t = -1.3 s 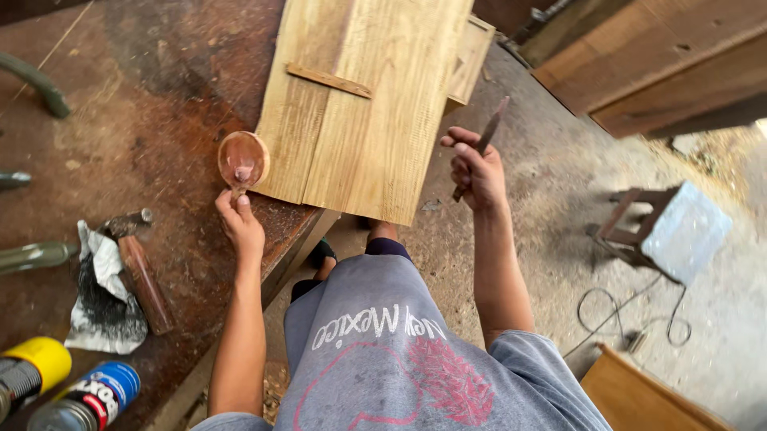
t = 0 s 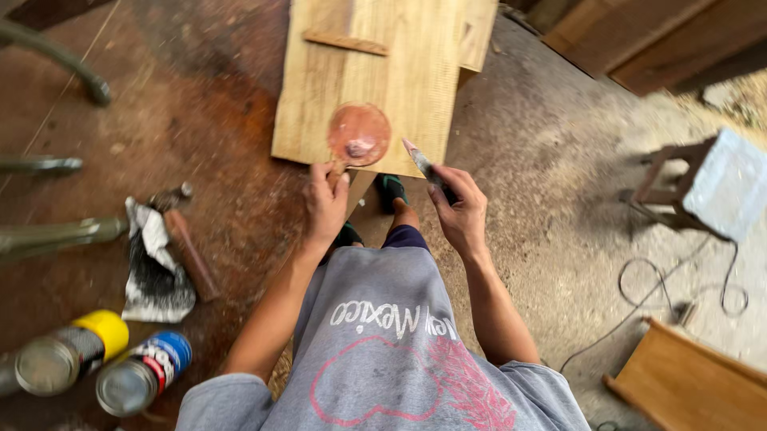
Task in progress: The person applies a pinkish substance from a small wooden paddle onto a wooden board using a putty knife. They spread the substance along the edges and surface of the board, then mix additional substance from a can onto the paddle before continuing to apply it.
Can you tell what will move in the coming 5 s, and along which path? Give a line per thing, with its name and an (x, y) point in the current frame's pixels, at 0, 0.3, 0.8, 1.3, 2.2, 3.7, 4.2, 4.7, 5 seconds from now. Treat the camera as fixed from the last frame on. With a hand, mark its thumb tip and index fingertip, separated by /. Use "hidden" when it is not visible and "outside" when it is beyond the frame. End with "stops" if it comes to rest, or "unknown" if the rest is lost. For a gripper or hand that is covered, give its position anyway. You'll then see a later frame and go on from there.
round wooden paddle: (357, 136) (342, 144) (347, 142) (292, 103) (299, 103) stops
putty knife: (427, 169) (380, 174) (369, 178) (383, 130) (361, 74) (370, 63) (366, 56) (365, 58) (366, 74)
left hand: (343, 177)/(330, 166) (333, 188)/(317, 176) (339, 185)/(324, 173) (291, 143)/(278, 138) (291, 137)/(277, 127) stops
right hand: (434, 187)/(439, 166) (398, 193)/(390, 177) (394, 198)/(382, 183) (394, 149)/(396, 140) (372, 98)/(368, 83) (390, 74)/(377, 69) (383, 69)/(373, 60) (385, 73)/(373, 62) (385, 91)/(376, 86)

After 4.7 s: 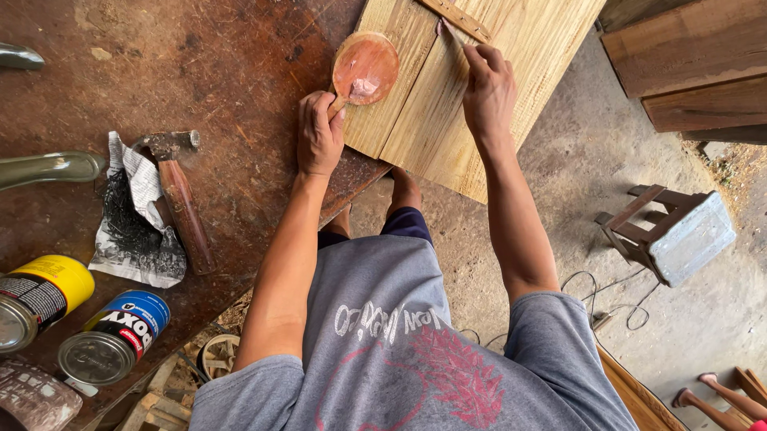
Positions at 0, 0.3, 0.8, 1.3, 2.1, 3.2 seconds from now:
putty knife: (459, 40) (450, 58) (458, 45) (444, 69) (465, 44) (390, 104)
right hand: (474, 67)/(466, 48) (465, 87)/(456, 77) (475, 68)/(463, 58) (459, 101)/(451, 87) (483, 61)/(473, 49) (410, 123)/(400, 108)

